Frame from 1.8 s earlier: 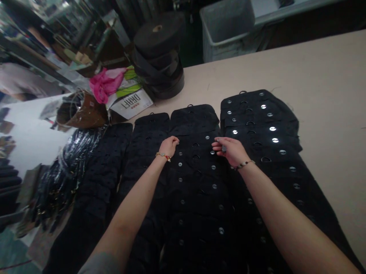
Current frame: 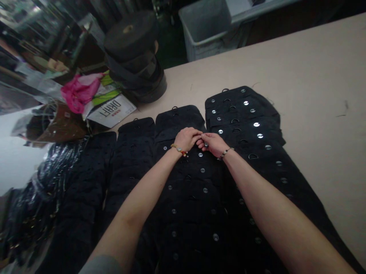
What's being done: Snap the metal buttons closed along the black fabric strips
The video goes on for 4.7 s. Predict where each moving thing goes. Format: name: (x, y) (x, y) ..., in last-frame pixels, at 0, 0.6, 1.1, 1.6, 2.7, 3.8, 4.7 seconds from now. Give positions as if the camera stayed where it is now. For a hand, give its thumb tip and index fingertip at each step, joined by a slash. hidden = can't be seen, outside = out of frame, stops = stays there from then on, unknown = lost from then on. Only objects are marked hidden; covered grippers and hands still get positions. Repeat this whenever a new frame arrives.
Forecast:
round metal snap disc: (201, 135) (190, 126) (191, 128) (189, 125) (190, 127) stops
left hand: (201, 137)/(202, 136) (190, 126)/(192, 127) (190, 127)/(190, 128) (189, 126)/(189, 124) (189, 125)/(190, 126) (162, 134)/(163, 134) (177, 131)/(179, 129)

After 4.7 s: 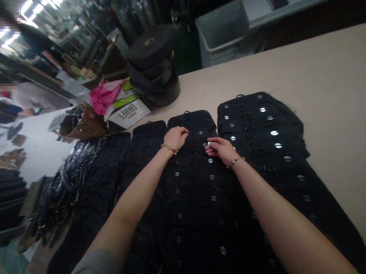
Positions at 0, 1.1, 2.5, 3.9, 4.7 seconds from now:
handful of metal snap discs: (212, 147) (215, 147) (214, 146) (217, 143) (219, 142)
round metal snap disc: (208, 143) (202, 120) (203, 122) hidden hidden
round metal snap disc: hidden hidden (205, 144) (205, 124) (210, 118)
left hand: (188, 134)/(189, 133) (201, 119)/(203, 120) (174, 128)/(175, 128) (204, 123)/(207, 123) (210, 119)/(211, 118)

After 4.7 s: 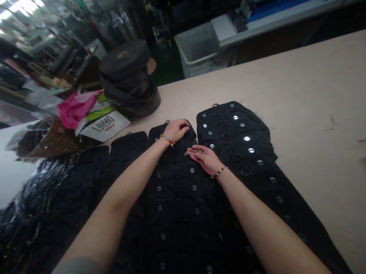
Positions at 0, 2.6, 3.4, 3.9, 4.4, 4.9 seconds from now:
handful of metal snap discs: (198, 151) hidden hidden outside outside outside
right hand: (193, 153)/(194, 148) outside unknown

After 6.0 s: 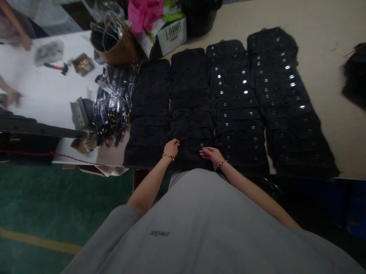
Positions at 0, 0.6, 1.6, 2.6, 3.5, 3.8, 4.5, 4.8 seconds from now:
handful of metal snap discs: (206, 154) (207, 152) (207, 142) (207, 142) (208, 142) stops
round metal snap disc: hidden (203, 147) (203, 129) (203, 133) (203, 133) (203, 133) hidden hidden
left hand: (177, 143)/(180, 144) (202, 149)/(204, 147) (202, 130)/(204, 131) (182, 132)/(184, 130) (179, 133)/(182, 134) (180, 133)/(182, 132) (205, 138)/(208, 135) (208, 137)/(209, 136)
right hand: (204, 150)/(202, 149) (203, 149)/(203, 149) (205, 137)/(205, 137) (206, 137)/(205, 138) (206, 138)/(205, 137) (206, 138)/(205, 137) (206, 138)/(206, 137) (208, 137)/(208, 137)

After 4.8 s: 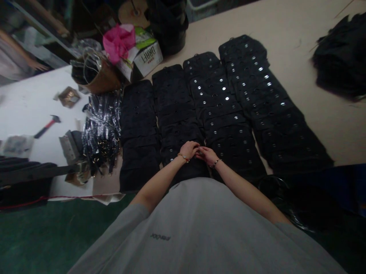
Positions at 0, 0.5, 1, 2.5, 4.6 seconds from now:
handful of metal snap discs: (201, 152) (195, 145) (195, 141) stops
round metal snap disc: (198, 147) (189, 135) stops
left hand: (199, 148)/(200, 147) (188, 135)/(189, 135) (188, 135)/(188, 135) (167, 140)/(168, 140) unknown
right hand: (199, 148)/(198, 148) (194, 140)/(192, 140) (194, 136)/(192, 137) stops

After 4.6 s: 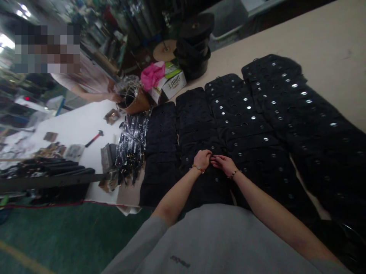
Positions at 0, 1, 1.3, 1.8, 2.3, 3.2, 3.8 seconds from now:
handful of metal snap discs: (217, 161) (217, 162) (217, 162) (215, 161) (212, 151) (213, 132) (213, 133)
round metal snap disc: (211, 155) (190, 149) (190, 149) hidden hidden (190, 150) (190, 150)
round metal snap disc: hidden hidden hidden (209, 154) (186, 140) stops
right hand: (215, 158)/(214, 157) (214, 160)/(214, 157) (215, 159)/(214, 157) (212, 159)/(213, 154) (209, 146)/(209, 145) (209, 131)/(209, 130) (209, 133)/(208, 132)

